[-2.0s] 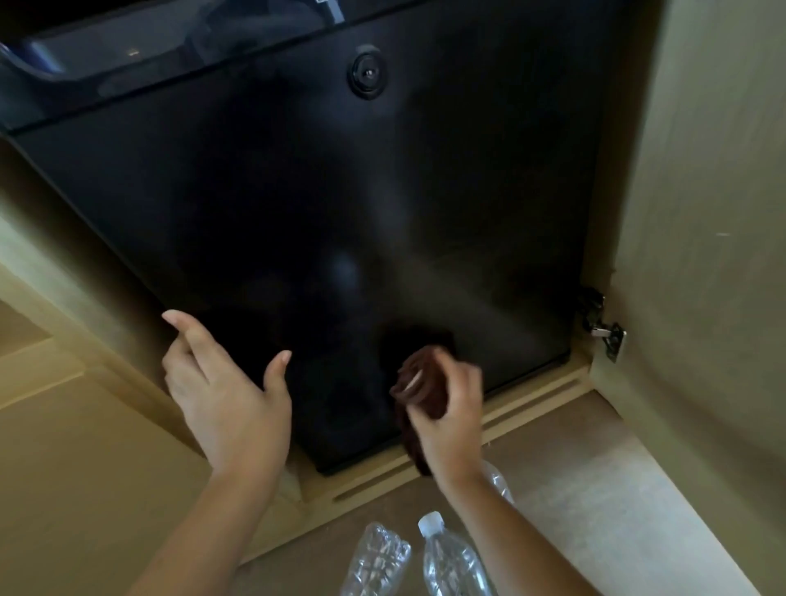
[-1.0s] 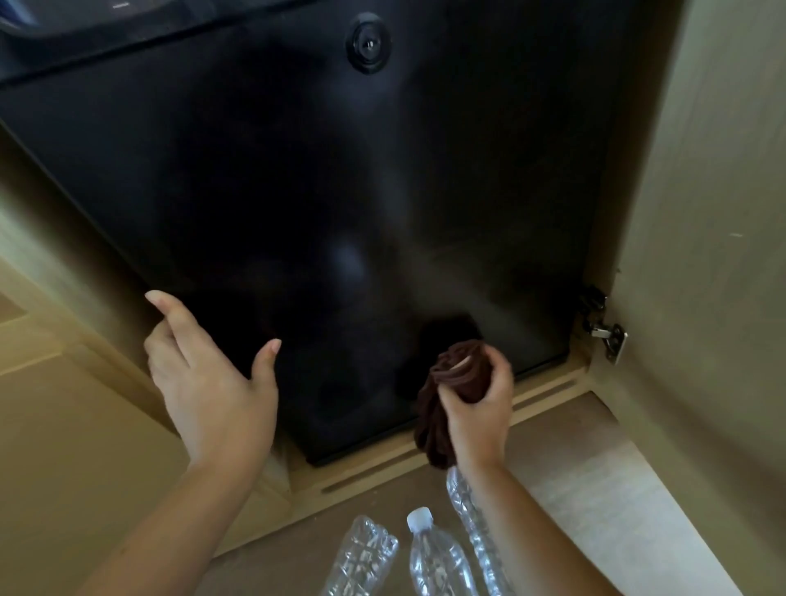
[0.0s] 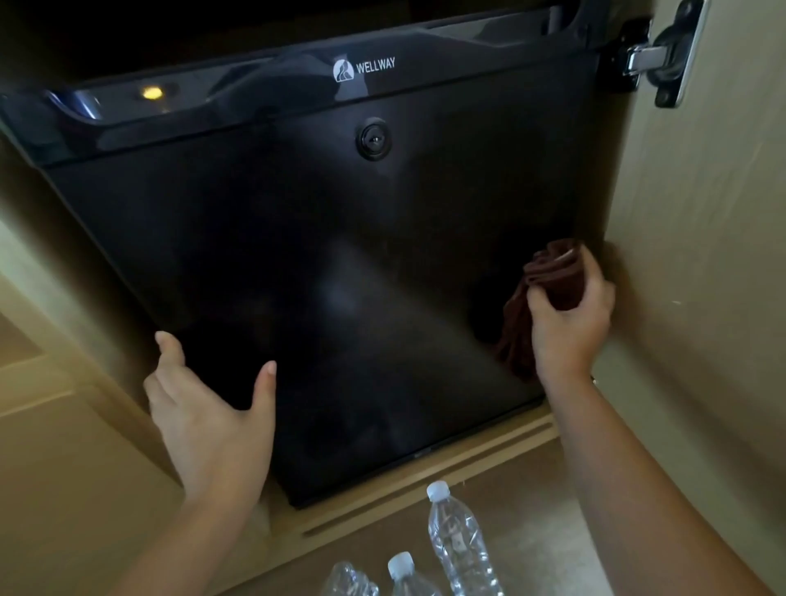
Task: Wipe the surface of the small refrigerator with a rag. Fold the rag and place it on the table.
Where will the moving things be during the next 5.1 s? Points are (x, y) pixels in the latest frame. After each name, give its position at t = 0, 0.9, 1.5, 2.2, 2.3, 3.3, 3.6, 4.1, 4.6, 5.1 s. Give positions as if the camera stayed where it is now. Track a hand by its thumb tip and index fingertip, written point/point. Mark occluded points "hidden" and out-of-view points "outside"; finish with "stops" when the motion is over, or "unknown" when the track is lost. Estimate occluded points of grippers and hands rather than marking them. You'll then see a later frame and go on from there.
dark brown rag: (543, 299) (410, 317) (450, 380) (340, 478) (341, 484) hidden hidden hidden hidden hidden
left hand: (274, 367)/(182, 335) (273, 366)/(171, 332) (268, 414)/(175, 360) (248, 461)/(219, 408) (259, 481)/(242, 434) unknown
right hand: (532, 283)/(578, 242) (392, 324)/(438, 269) (436, 371)/(480, 334) (332, 461)/(360, 421) (337, 468)/(361, 426) unknown

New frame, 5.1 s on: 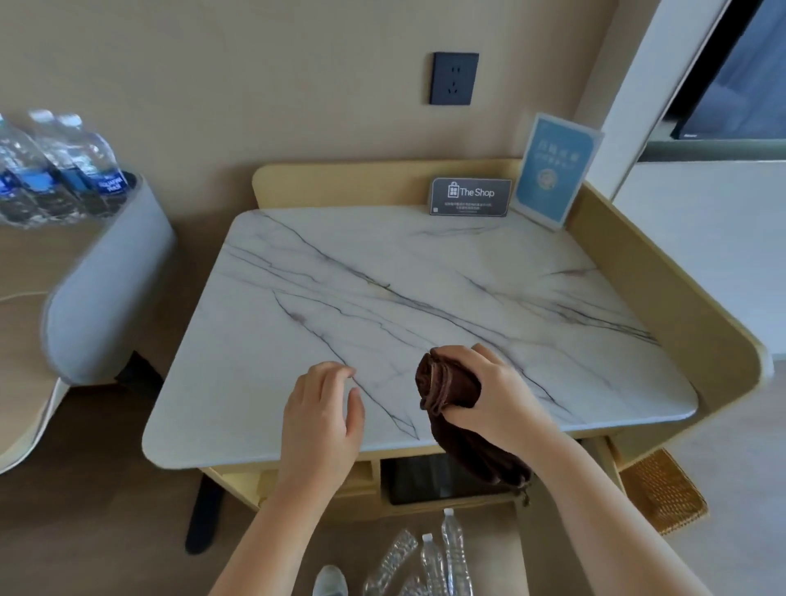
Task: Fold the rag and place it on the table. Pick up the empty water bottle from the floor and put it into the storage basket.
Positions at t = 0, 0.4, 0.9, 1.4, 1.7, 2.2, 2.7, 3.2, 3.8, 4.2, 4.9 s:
dark brown rag: (459, 412) (378, 309) (369, 285) (369, 279) (372, 283) (371, 270) (374, 275) (374, 275) (374, 275) (374, 275) hidden
left hand: (354, 388)/(351, 375) (303, 301)/(306, 295) (323, 282)/(328, 278) (359, 295)/(363, 277) (357, 306)/(364, 288) (356, 291)/(361, 274) (353, 310)/(352, 299) (403, 418)/(391, 400) (485, 591)/(465, 560) outside outside
right hand: (443, 402)/(430, 348) (367, 304)/(346, 272) (348, 301)/(334, 269) (377, 307)/(382, 267) (378, 313)/(384, 285) (374, 296)/(381, 262) (392, 320)/(400, 311) (468, 428)/(471, 401) (570, 578)/(563, 535) outside outside

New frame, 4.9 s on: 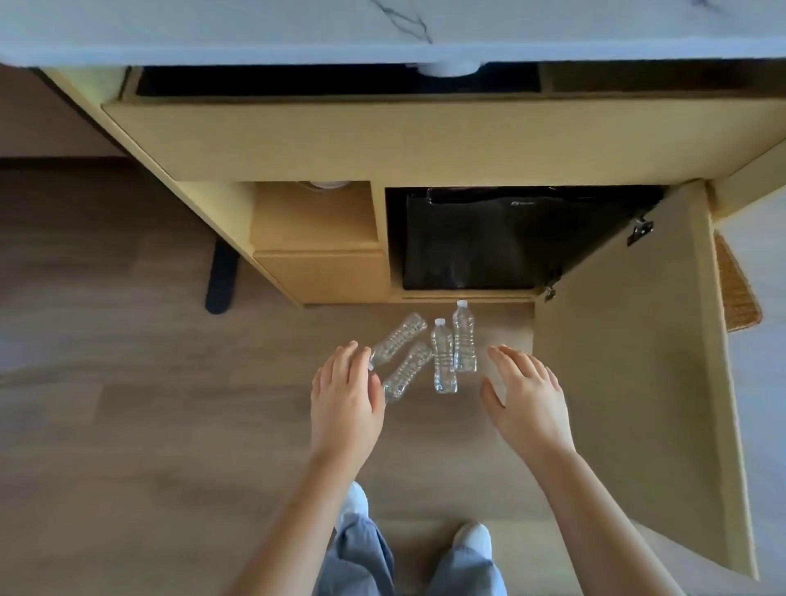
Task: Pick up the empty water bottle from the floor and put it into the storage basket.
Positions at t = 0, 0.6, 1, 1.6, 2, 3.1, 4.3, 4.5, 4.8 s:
empty clear plastic bottle: (405, 372) (405, 372) (405, 372) (405, 372) (414, 371) (416, 376) (465, 381) (604, 412) outside
empty clear plastic bottle: (443, 358) (443, 358) (443, 358) (443, 358) (443, 359) (455, 358) (536, 363) (664, 367) outside
left hand: (370, 373)/(366, 356) (402, 373)/(398, 361) (405, 364)/(400, 352) (409, 385)/(403, 368) (411, 377)/(406, 357) (418, 376)/(408, 356) (460, 373)/(428, 343) (566, 388)/(525, 347) (763, 453)/(712, 375)
right hand: (486, 385)/(492, 353) (450, 370)/(454, 350) (440, 347)/(444, 329) (435, 371)/(445, 352) (432, 375)/(446, 353) (446, 375)/(463, 352) (519, 412)/(560, 360) (640, 442)/(720, 372) outside

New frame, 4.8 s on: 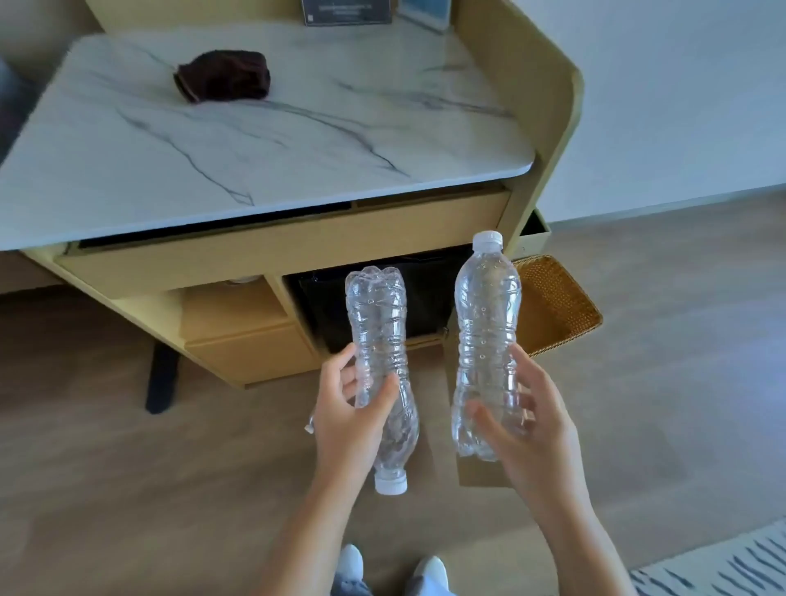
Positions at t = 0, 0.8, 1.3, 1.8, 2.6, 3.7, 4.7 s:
empty clear plastic bottle: (383, 372) (502, 390) outside outside (767, 152) (569, 269) (506, 326)
empty clear plastic bottle: (485, 349) (706, 482) outside outside outside (585, 257) (520, 318)
left hand: (400, 373)/(364, 342) (522, 407)/(493, 334) outside/(751, 380) outside (726, 174)/(684, 161) (566, 272)/(544, 278) (510, 329)/(490, 327)
right hand: (465, 408)/(505, 345) (633, 556)/(750, 487) outside outside outside (589, 272)/(585, 259) (524, 332)/(524, 317)

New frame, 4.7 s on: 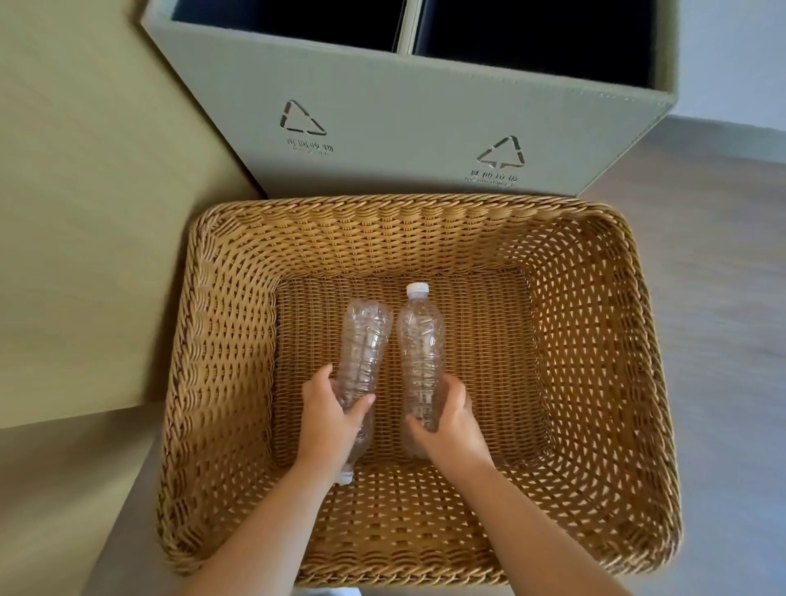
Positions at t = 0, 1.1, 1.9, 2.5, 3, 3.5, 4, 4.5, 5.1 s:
empty clear plastic bottle: (357, 381) (347, 408) (347, 408) (347, 408) (347, 408) (347, 408) hidden hidden hidden

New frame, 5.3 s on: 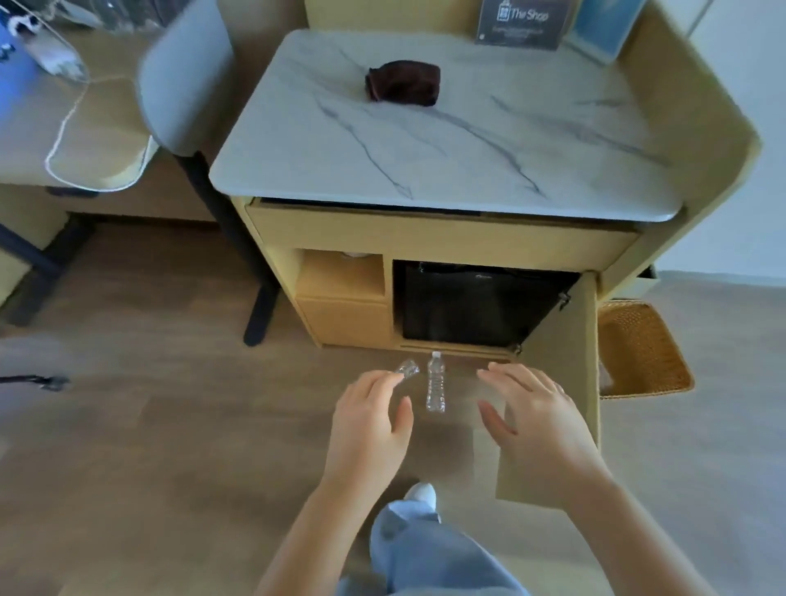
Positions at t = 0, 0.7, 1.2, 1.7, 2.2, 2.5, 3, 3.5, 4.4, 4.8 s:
empty clear plastic bottle: (407, 370) (407, 370) (407, 370) (407, 370) (407, 370) (402, 378) (405, 381) (392, 374) (394, 336) (439, 334)
empty clear plastic bottle: (436, 382) (436, 382) (436, 382) (436, 382) (436, 382) (436, 381) (433, 399) (431, 399) (469, 389) (545, 458)
left hand: (403, 398)/(401, 376) (411, 329)/(412, 324) (382, 374)/(392, 356) (384, 393)/(381, 384) (386, 398)/(387, 380) (391, 394)/(386, 373) (396, 401)/(390, 380) (391, 396)/(381, 377) (389, 378)/(395, 330) (427, 390)/(447, 316)
right hand: (484, 409)/(482, 379) (474, 351)/(473, 341) (426, 380)/(429, 378) (419, 414)/(423, 411) (425, 404)/(437, 394) (431, 397)/(445, 385) (423, 414)/(441, 402) (411, 410)/(435, 402) (415, 418)/(460, 394) (438, 488)/(532, 483)

